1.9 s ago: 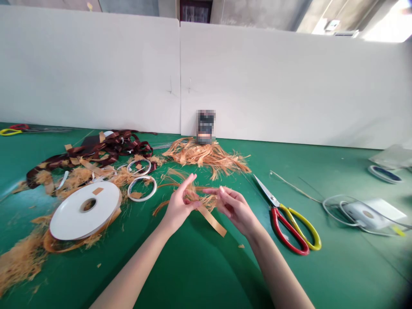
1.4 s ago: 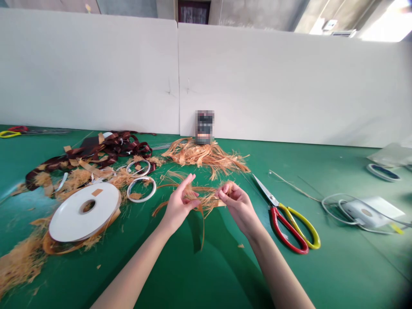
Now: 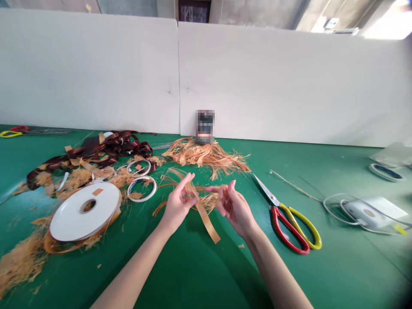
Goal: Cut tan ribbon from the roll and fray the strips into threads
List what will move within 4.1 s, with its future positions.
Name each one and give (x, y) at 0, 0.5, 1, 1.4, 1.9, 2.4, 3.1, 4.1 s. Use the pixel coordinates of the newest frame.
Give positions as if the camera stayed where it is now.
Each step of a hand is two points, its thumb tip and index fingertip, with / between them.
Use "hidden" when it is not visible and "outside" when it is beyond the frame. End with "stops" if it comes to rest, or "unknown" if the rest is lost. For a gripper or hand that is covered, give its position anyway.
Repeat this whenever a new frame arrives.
right hand: (230, 180)/(221, 198) (213, 197)/(219, 203) (207, 194)/(217, 212) (206, 198)/(212, 200) (207, 200)/(220, 201) (208, 201)/(224, 201) (207, 210)/(212, 201) (203, 204)/(209, 208)

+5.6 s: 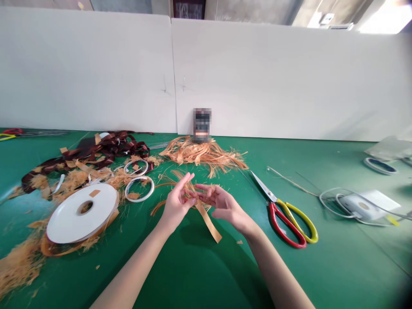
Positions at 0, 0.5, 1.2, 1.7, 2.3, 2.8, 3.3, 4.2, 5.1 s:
tan ribbon strip being frayed: (196, 202) (198, 200) (197, 200) (196, 200) (192, 197) (180, 195) (183, 207) stops
small tuft of tan threads: hidden hidden hidden hidden hidden hidden hidden (203, 240) (204, 229)
left hand: (199, 197)/(191, 172) (199, 198)/(192, 172) (198, 197)/(190, 171) (199, 198)/(192, 172) (192, 191)/(183, 169) (180, 194)/(180, 171) (187, 192)/(193, 184) (182, 227)/(193, 231) (160, 199)/(162, 204)
right hand: (208, 215)/(213, 201) (205, 199)/(221, 200) (205, 201)/(213, 198) (241, 172)/(215, 188) (205, 212)/(216, 230) (219, 190)/(215, 194) (247, 197)/(242, 190) (202, 257)/(193, 231) (217, 242)/(211, 234)

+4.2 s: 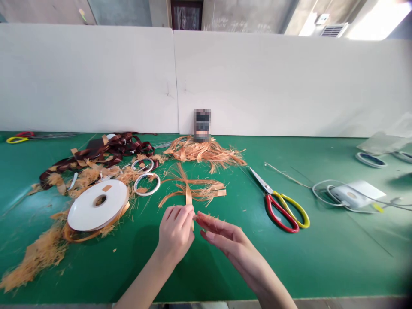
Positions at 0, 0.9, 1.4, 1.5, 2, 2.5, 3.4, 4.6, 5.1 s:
tan ribbon strip being frayed: (188, 194) (188, 196) (188, 196) (188, 196) (188, 195) (192, 206) (195, 178) (204, 172) (206, 169)
small tuft of tan threads: (207, 221) (207, 214) (206, 206) (205, 203) (222, 187) hidden hidden hidden (219, 162)
left hand: (188, 213)/(198, 216) (168, 190)/(170, 194) (195, 195)/(197, 192) (198, 195)/(201, 186) (187, 189)/(188, 199) (207, 188)/(211, 198) (201, 172)/(204, 170) stops
right hand: (207, 232)/(198, 215) (219, 224)/(214, 218) (206, 202)/(203, 202) (204, 200)/(204, 201) (218, 189)/(216, 183) (192, 192)/(192, 201) (206, 149)/(200, 157) (207, 170)/(224, 178) (212, 146)/(211, 157)

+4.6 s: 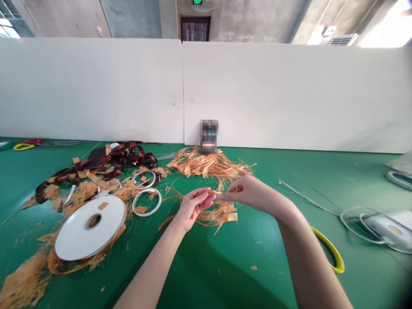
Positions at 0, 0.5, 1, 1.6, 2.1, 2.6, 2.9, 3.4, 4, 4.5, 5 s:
tan ribbon strip being frayed: (211, 195) (213, 191) (213, 191) (213, 189) (190, 206) (191, 207) (191, 207) (194, 214) (194, 223) (198, 221) (195, 203)
small tuft of tan threads: hidden (231, 189) (237, 186) (246, 183) (266, 260) outside (239, 261) (235, 269) (227, 284) hidden hidden
left hand: (208, 193)/(209, 189) (207, 191)/(212, 188) (206, 193)/(213, 188) (205, 191)/(211, 186) (190, 221)/(188, 201) (185, 241)/(192, 254) (197, 263)/(196, 293) (193, 230)/(188, 214) (205, 230)/(210, 210) (211, 235)/(200, 202) (205, 213)/(196, 182)
right hand: (215, 195)/(236, 205) (223, 169)/(220, 180) (230, 175)/(233, 178) (238, 163)/(237, 169) (255, 260)/(252, 242) outside/(191, 300) (246, 266)/(243, 248) (208, 209)/(200, 217) (211, 246)/(209, 248) (247, 227)/(243, 241) (212, 220)/(215, 224)

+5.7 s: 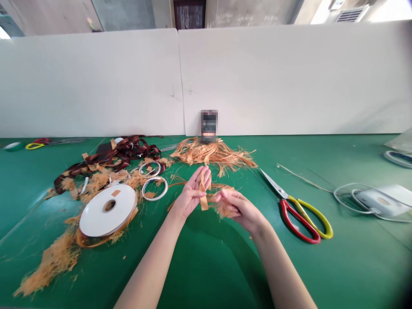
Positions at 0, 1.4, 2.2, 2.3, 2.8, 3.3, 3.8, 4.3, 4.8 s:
small tuft of tan threads: (222, 210) hidden hidden hidden (220, 199) (215, 210) (215, 203) (218, 206) (220, 209)
right hand: (220, 191)/(215, 201) (210, 190)/(216, 182) (209, 191)/(210, 199) (209, 194)/(210, 202) (227, 185)/(228, 194) (215, 194)/(213, 200) (212, 191)/(209, 188) (228, 190)/(228, 197) (210, 192)/(213, 199)

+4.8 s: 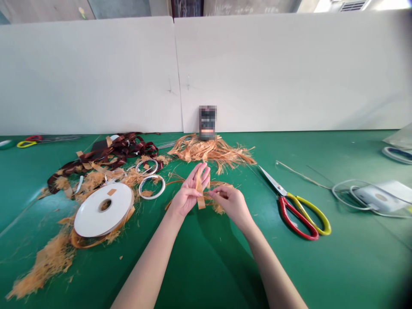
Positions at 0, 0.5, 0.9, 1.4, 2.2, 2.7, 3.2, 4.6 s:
tan ribbon strip being frayed: (200, 183) (200, 184) (201, 184) (200, 183) (201, 180) (197, 211) (193, 207) (202, 208)
small tuft of tan threads: (219, 207) (218, 194) (216, 199) (219, 206) (225, 217) (259, 225) (264, 224) (270, 200)
left hand: (201, 197)/(203, 164) (203, 199)/(205, 165) (203, 199)/(205, 165) (203, 198)/(204, 165) (193, 183)/(193, 162) (144, 188)/(147, 175) (187, 237)/(191, 211) (223, 234)/(224, 210)
right hand: (208, 191)/(212, 197) (242, 171)/(228, 181) (224, 185)/(220, 198) (214, 192)/(214, 195) (207, 195)/(207, 205) (232, 207)/(238, 212) (240, 209)/(246, 213) (268, 183)/(267, 184)

